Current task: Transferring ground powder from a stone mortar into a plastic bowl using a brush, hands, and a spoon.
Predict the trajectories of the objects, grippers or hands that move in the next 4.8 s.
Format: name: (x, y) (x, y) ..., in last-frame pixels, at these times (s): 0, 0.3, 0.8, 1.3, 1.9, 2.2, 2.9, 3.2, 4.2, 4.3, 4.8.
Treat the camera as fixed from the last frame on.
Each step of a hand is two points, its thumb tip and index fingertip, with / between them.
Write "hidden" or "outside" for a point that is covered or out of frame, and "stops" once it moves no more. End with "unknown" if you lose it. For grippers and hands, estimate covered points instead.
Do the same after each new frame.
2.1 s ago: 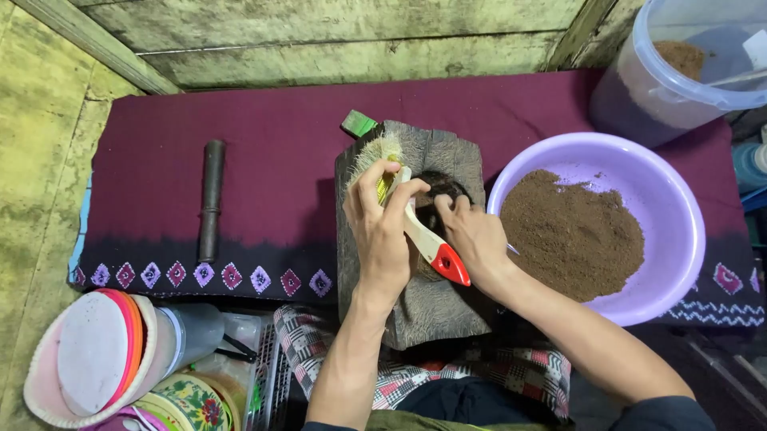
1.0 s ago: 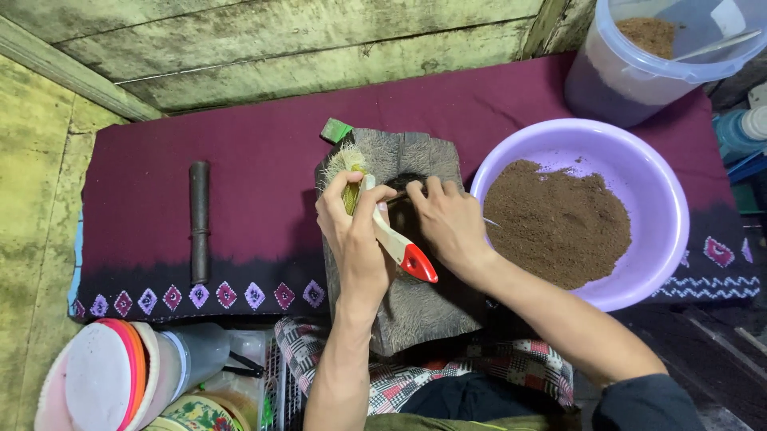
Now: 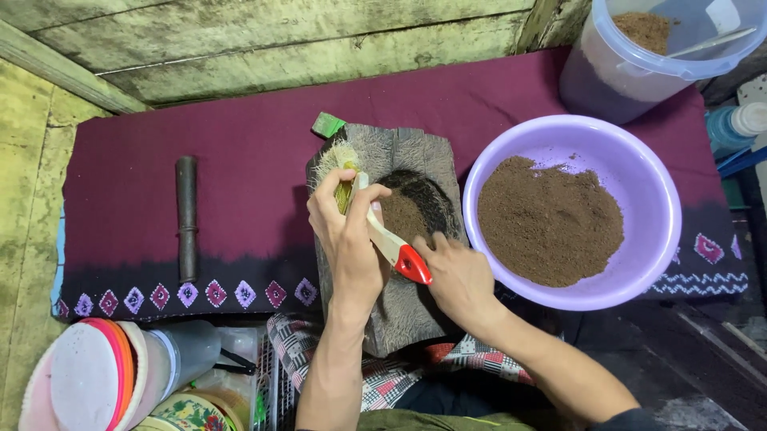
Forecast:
paintbrush with red-tipped handle: (370, 223) (372, 222) (374, 220) (371, 220) (365, 221) (367, 223) (364, 224) (358, 221) (358, 221) (356, 220) (350, 224)
left hand: (385, 208)/(392, 198) (383, 205)/(393, 196) (382, 206)/(392, 197) (383, 206)/(391, 197) (380, 202)/(393, 195) (379, 206)/(392, 197) (369, 207)/(373, 182) (368, 206)/(373, 188) (364, 201)/(374, 192) (364, 202)/(373, 194) (362, 202)/(375, 203)
right hand: (441, 261)/(427, 246) (422, 199)/(410, 183) (452, 264)/(437, 247) (450, 255)/(433, 243) (424, 219)/(417, 209) (441, 270)/(436, 253) (424, 205)/(414, 201) (410, 218)/(404, 211) (405, 215)/(397, 206) (403, 219)/(397, 209) (423, 277)/(419, 265)

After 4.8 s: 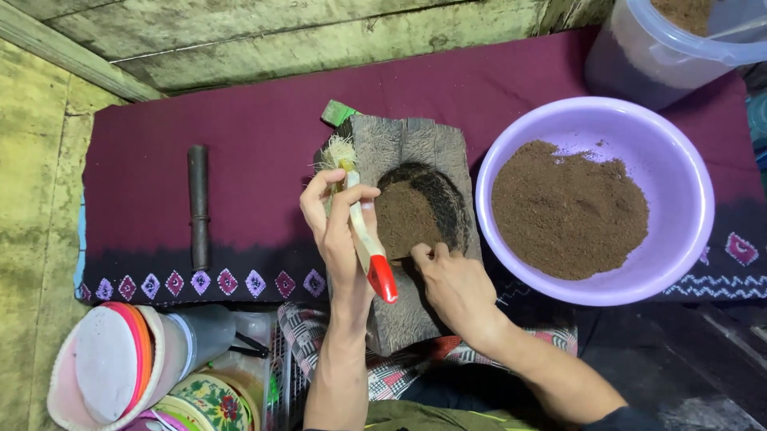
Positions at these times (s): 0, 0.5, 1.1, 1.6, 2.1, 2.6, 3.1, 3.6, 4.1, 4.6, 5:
metal spoon: hidden hidden hidden (411, 218) (421, 234) (432, 251) hidden hidden hidden hidden hidden
left hand: (369, 195)/(383, 196) (366, 197)/(379, 194) (367, 195)/(377, 190) (364, 193)/(367, 189) (365, 194)/(355, 184) (367, 192)/(357, 184) (370, 193)/(358, 187) (370, 195)/(359, 188) (370, 194)/(361, 188) stops
right hand: (437, 268)/(434, 256) (428, 213)/(416, 210) (430, 250)/(420, 249) (425, 228)/(416, 218) (409, 236)/(404, 226) (451, 258)/(445, 253) (406, 224)/(399, 224) (452, 255)/(443, 248) (457, 234)/(446, 232) (420, 199)/(412, 191) (454, 253)/(450, 242)

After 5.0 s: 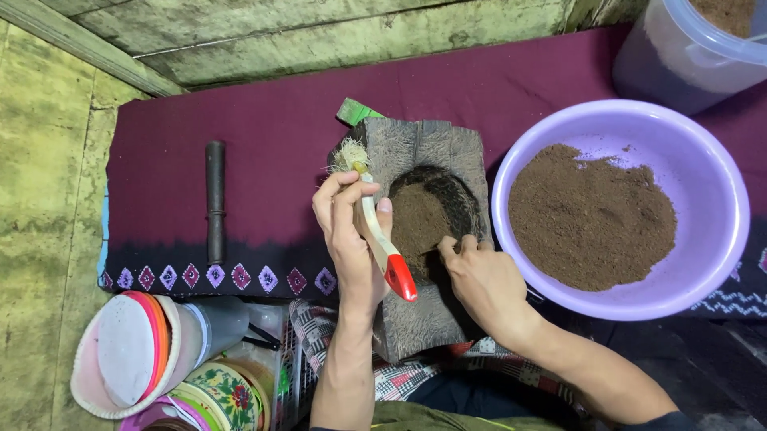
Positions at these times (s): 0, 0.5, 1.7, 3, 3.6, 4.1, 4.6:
right hand: (467, 258)/(462, 247) (472, 257)/(453, 245) (473, 272)/(464, 256) (474, 275)/(467, 262) (462, 206)/(451, 191) (480, 273)/(474, 255) (451, 216)/(445, 209)

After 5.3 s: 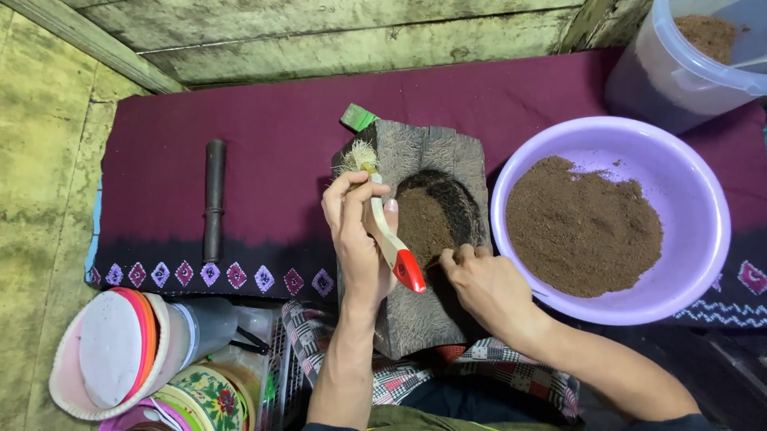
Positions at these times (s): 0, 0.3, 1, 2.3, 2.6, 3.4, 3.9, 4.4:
right hand: (470, 271)/(460, 258) (465, 229)/(454, 223) (459, 268)/(448, 259) (468, 269)/(464, 260) (468, 252)/(453, 245) (479, 254)/(470, 241) (462, 237)/(450, 217) (444, 224)/(433, 216)

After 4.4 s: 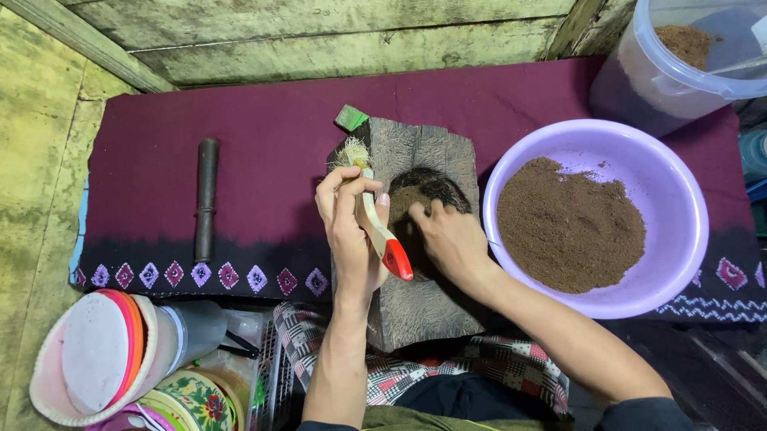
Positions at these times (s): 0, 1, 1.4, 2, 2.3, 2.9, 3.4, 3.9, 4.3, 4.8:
paintbrush with red-tipped handle: (370, 210) (373, 209) (376, 210) (373, 223) (374, 260) (410, 233) (458, 234) (429, 231) (425, 228) (420, 231)
metal spoon: hidden hidden hidden hidden hidden hidden (493, 207) (577, 224) (576, 217) (638, 288)
gray block mortar: (407, 232) (409, 231) (409, 231) (405, 232) (400, 233) (413, 235) (419, 239) (426, 239) (430, 242) (440, 237)
left hand: (385, 191)/(382, 187) (387, 191)/(385, 188) (389, 191)/(387, 189) (381, 200)/(375, 191) (408, 251)/(355, 246) (440, 244)/(440, 222) (467, 259)/(448, 227) (450, 234)/(431, 222) (454, 228)/(427, 213) (445, 233)/(424, 221)
right hand: (438, 221)/(427, 214) (435, 215)/(426, 210) (460, 250)/(445, 247) (478, 245)/(467, 238) (473, 247)/(474, 245) (453, 266)/(448, 249) (497, 217)/(498, 207) (581, 234)/(584, 213) (582, 225)/(585, 210) (631, 293)/(644, 288)

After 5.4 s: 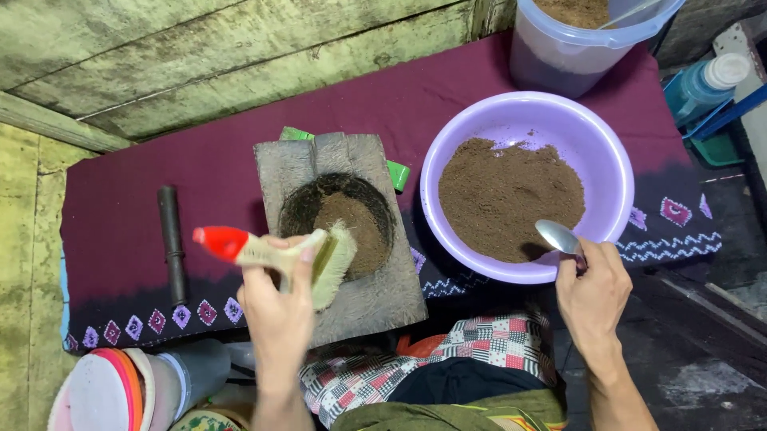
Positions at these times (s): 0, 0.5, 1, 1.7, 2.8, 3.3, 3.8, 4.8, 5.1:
paintbrush with red-tipped handle: (285, 256) (392, 213) (458, 195) (472, 239) (217, 244) (252, 253) (264, 255) (242, 285) (287, 275)
metal spoon: (570, 245) (589, 240) (589, 240) (589, 244) (368, 217) (360, 201) (364, 236) (370, 245) hidden
gray block mortar: (339, 237) (327, 243) (327, 243) (327, 243) (309, 249) (307, 244) stops
left hand: (308, 252)/(287, 243) (407, 198)/(401, 195) (456, 203)/(468, 185) (483, 245)/(495, 224) (230, 232)/(234, 234) (263, 231)/(267, 229) (275, 229)/(279, 223) (257, 271)/(241, 269) (313, 271)/(301, 260)
right hand: (574, 259)/(576, 239) (578, 251)/(591, 247) (580, 254)/(591, 247) (573, 253)/(592, 248) (381, 226)/(376, 222) (378, 213)/(373, 208) (388, 236)/(377, 225) (387, 245)/(399, 256) (409, 226)/(421, 234)

